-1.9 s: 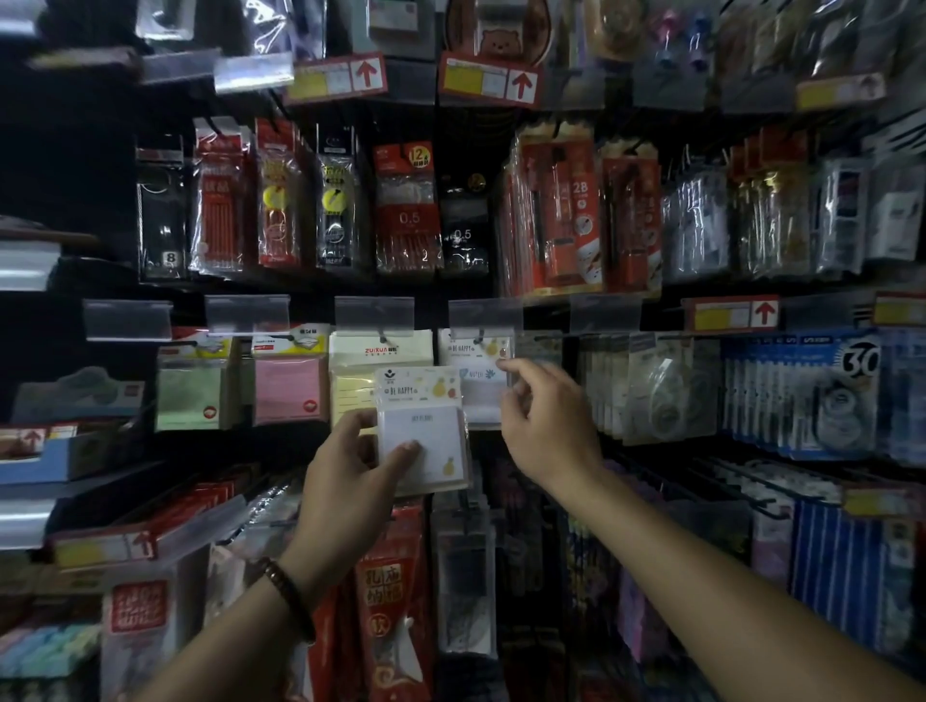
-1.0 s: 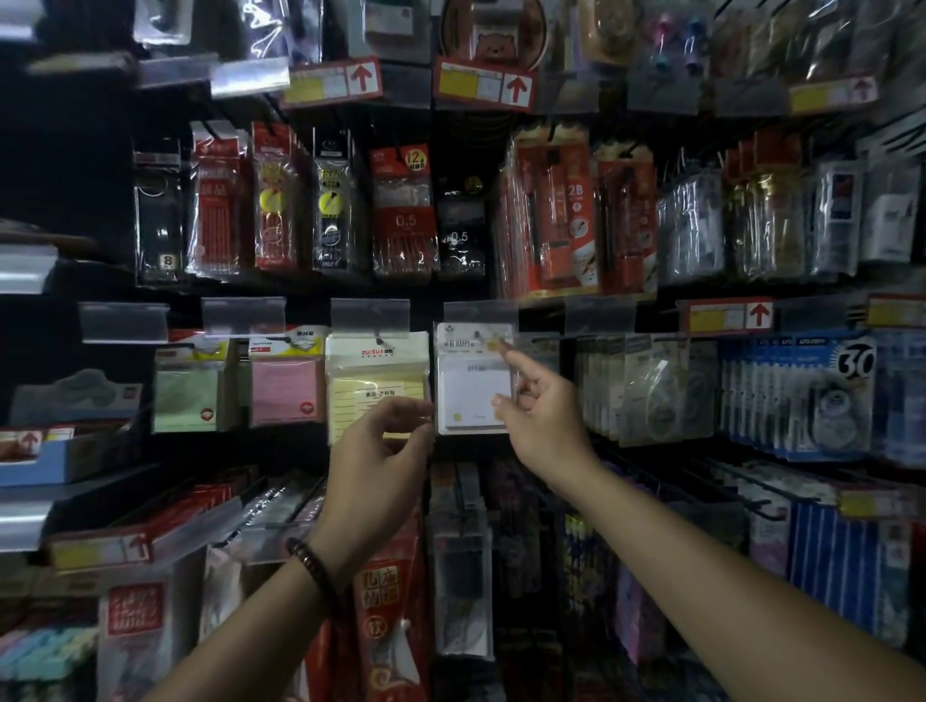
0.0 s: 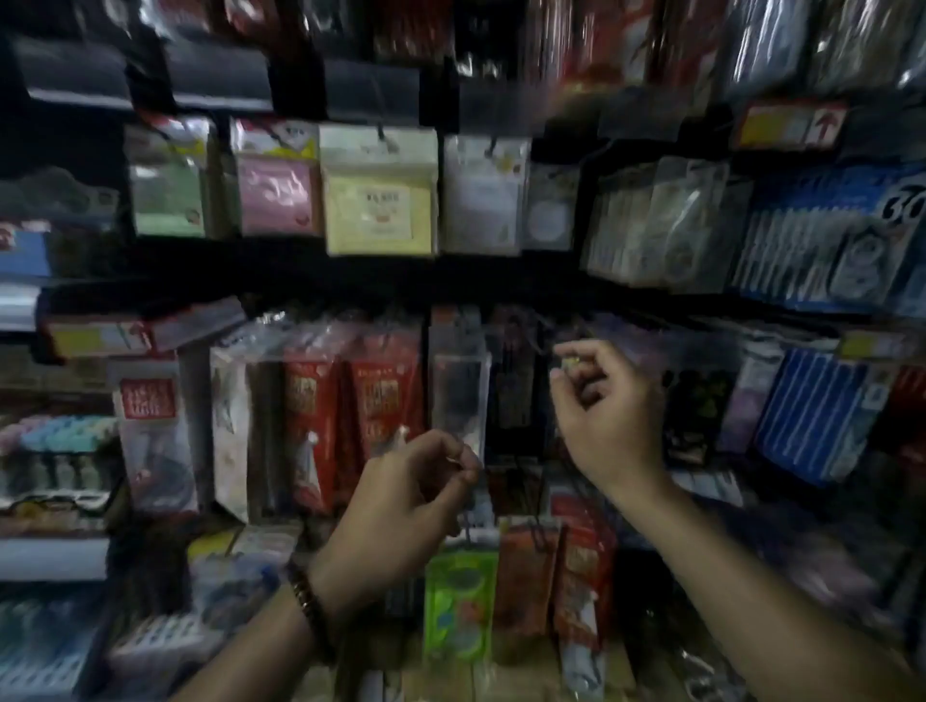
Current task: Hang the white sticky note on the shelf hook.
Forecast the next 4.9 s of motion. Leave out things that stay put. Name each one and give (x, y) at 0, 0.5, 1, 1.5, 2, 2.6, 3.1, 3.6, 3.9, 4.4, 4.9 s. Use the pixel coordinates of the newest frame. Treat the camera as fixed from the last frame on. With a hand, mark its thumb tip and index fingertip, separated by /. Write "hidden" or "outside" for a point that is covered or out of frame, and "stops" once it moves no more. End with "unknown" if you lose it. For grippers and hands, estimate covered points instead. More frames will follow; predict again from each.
white sticky note pack: hidden hidden hidden hidden outside outside outside outside (504, 633) (506, 432) (507, 238)
pink sticky note pack: hidden hidden hidden hidden hidden hidden hidden outside (446, 653) (442, 440) (416, 254)
white sticky note pack: hidden hidden hidden hidden hidden hidden hidden outside (411, 649) (405, 435) (343, 234)
left hand: (469, 479)/(472, 487) outside outside outside outside outside outside outside outside/(465, 665) (454, 469)/(439, 417) (407, 283)/(375, 239)
right hand: (554, 384)/(558, 368) outside outside outside outside outside outside outside (525, 670)/(513, 617) (524, 449)/(519, 413) (524, 261)/(524, 210)

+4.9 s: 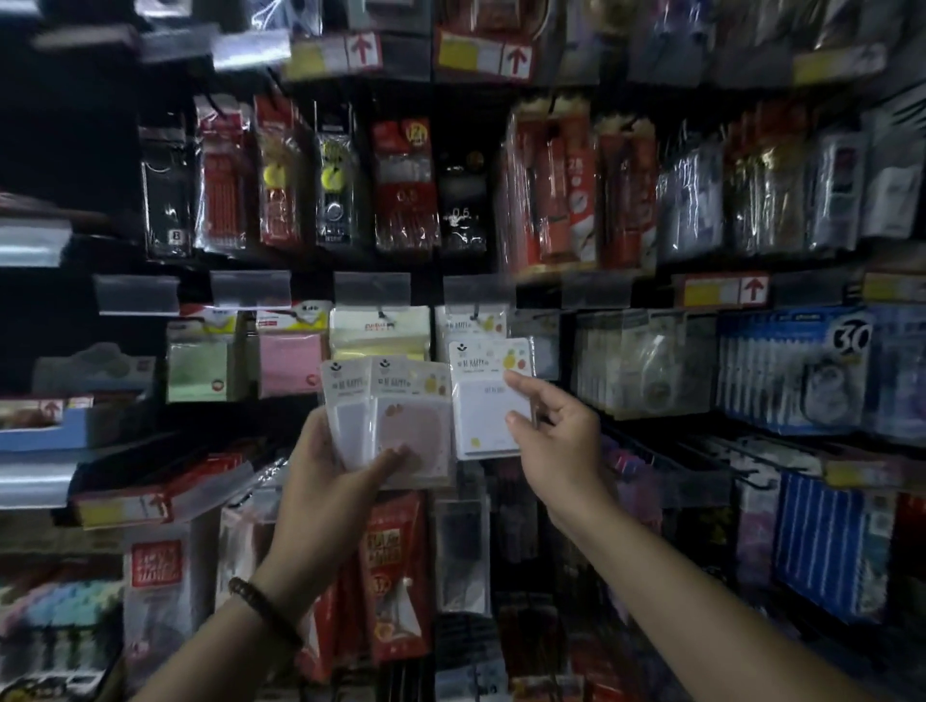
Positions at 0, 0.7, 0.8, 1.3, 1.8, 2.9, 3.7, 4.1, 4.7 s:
white sticky note pack: (492, 398) (477, 355) (475, 353) (477, 346) hidden hidden hidden hidden hidden
pink sticky note pack: (411, 423) (409, 380) (411, 382) (431, 387) (476, 362) (472, 354) hidden hidden hidden
white sticky note pack: (347, 412) (349, 367) (353, 369) (374, 374) (395, 380) (410, 381) (480, 348) (474, 355) (472, 351)
left hand: (403, 451)/(375, 412) (397, 403)/(371, 367) (400, 405)/(375, 368) (424, 407)/(399, 373) (396, 391)/(386, 371) (410, 389)/(402, 363) (440, 393)/(422, 356) (435, 397)/(429, 372) (429, 484)/(427, 466)
right hand: (509, 415)/(504, 375) (494, 365)/(492, 329) (487, 366)/(488, 325) (483, 377)/(493, 337) (491, 386)/(499, 324) (479, 378)/(489, 327) (505, 371)/(509, 321) (493, 370)/(503, 323) (507, 386)/(513, 340)

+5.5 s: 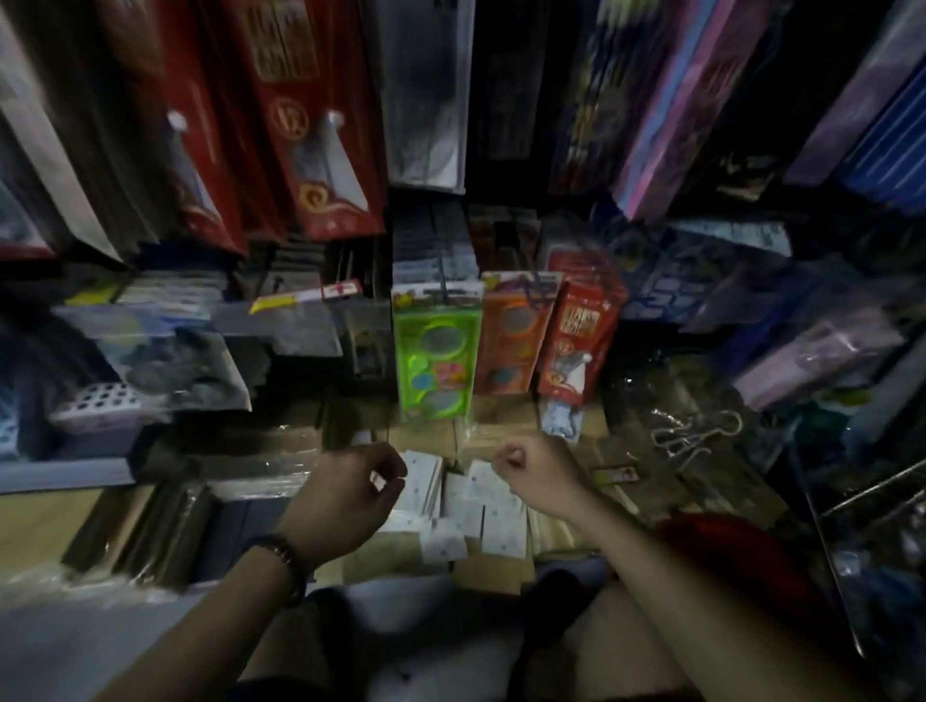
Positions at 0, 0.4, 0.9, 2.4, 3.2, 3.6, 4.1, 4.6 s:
white sticky note pack: hidden hidden (412, 473) (423, 491) (350, 446) (391, 193) outside outside
white sticky note pack with blue print: hidden hidden hidden hidden (288, 424) (290, 238) outside outside
left hand: (399, 483)/(402, 482) (386, 509)/(389, 509) (388, 502)/(389, 492) (421, 485)/(417, 459) (319, 472)/(303, 429) (340, 254)/(296, 162) outside unknown
right hand: (493, 462)/(488, 471) (440, 503)/(438, 503) (384, 494)/(437, 476) (408, 493)/(405, 480) (367, 463)/(381, 396) (430, 252)/(435, 108) outside outside

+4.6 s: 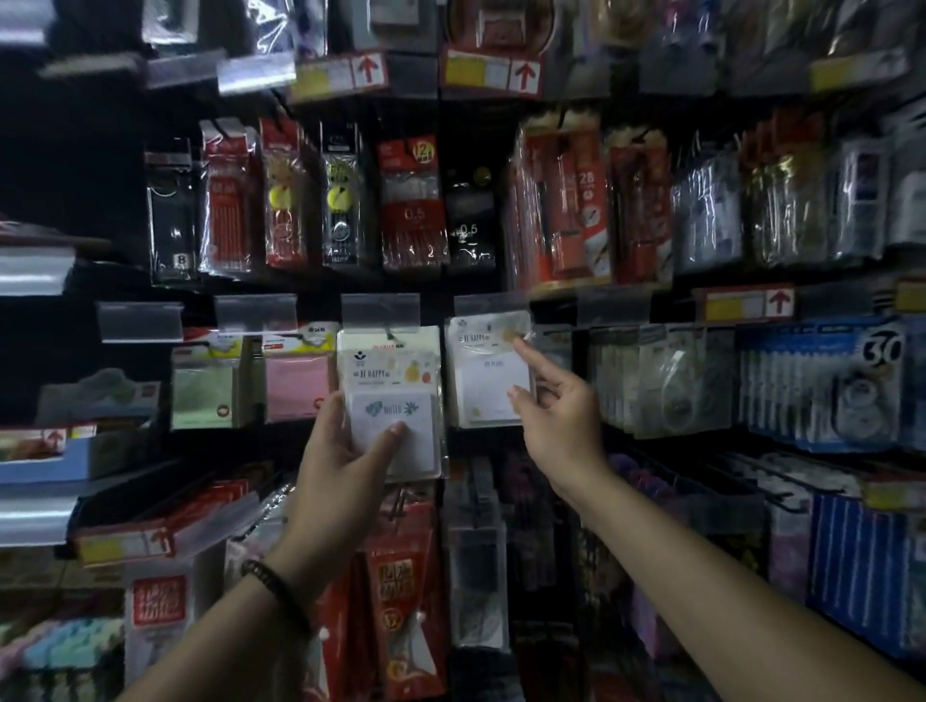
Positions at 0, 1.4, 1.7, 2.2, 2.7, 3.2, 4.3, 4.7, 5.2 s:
white sticky note pack with blue print: (394, 412) (476, 393) (484, 372) (480, 377) (483, 357) stops
left hand: (391, 427)/(380, 392) (459, 419)/(434, 354) (464, 420)/(460, 366) (465, 434)/(469, 390) (454, 524)/(459, 496) outside outside outside outside
right hand: (513, 392)/(514, 341) (510, 415)/(517, 348) (521, 393)/(523, 334) (512, 388)/(509, 332) (525, 415)/(523, 385) outside outside outside outside

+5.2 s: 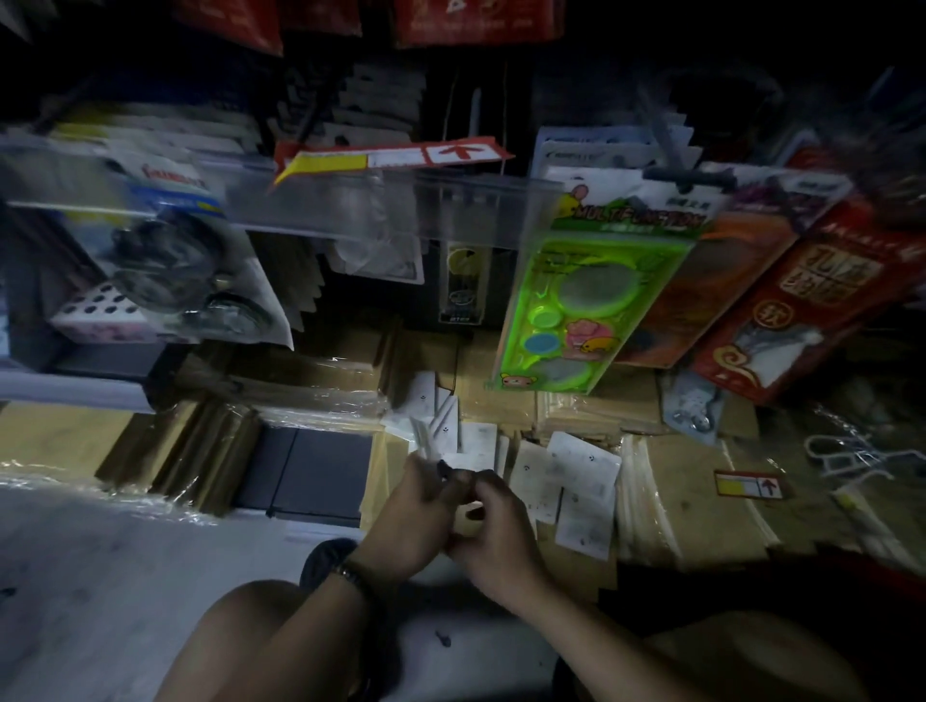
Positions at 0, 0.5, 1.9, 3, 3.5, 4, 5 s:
white sticky note pack with blue print: (428, 449) (492, 490) hidden hidden hidden hidden hidden
left hand: (467, 480)/(456, 485) (460, 508)/(455, 463) unknown
right hand: (435, 526)/(439, 482) (514, 506)/(507, 450) unknown

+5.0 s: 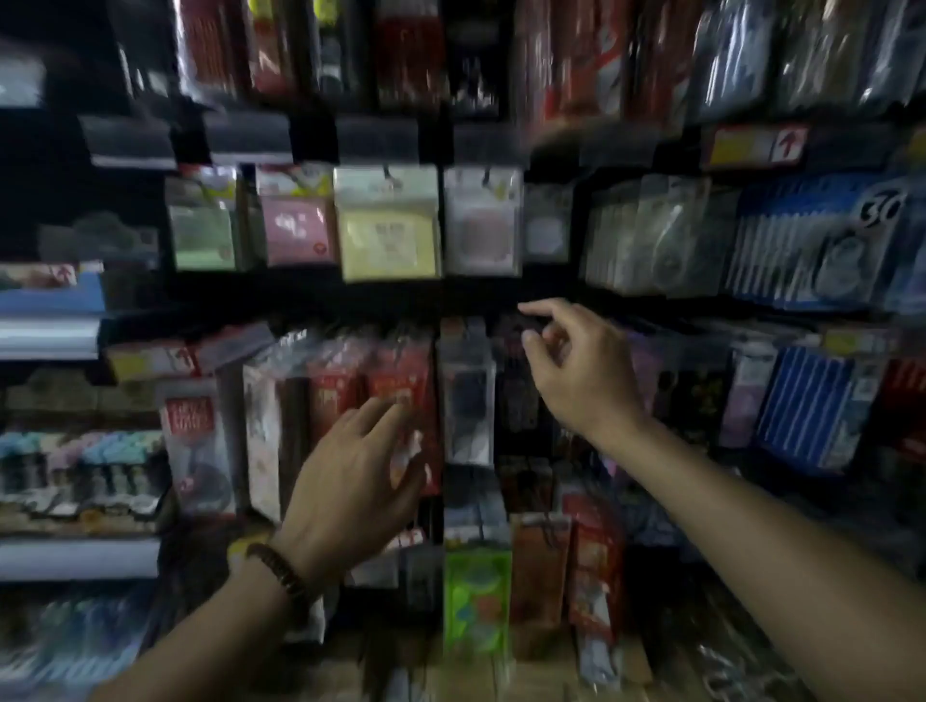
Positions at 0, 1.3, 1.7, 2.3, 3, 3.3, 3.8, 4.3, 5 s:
green-bordered sticky note pack: hidden hidden hidden outside outside outside outside (498, 578) (610, 298)
green-bordered sticky note pack: hidden hidden hidden hidden hidden hidden outside (439, 576) (515, 317)
left hand: (420, 476)/(420, 444) outside outside outside outside outside outside (467, 603)/(465, 567) (498, 332)/(505, 302)
right hand: (533, 344)/(525, 325) outside outside outside outside outside outside/(472, 700) (522, 600)/(513, 538) (635, 318)/(632, 258)

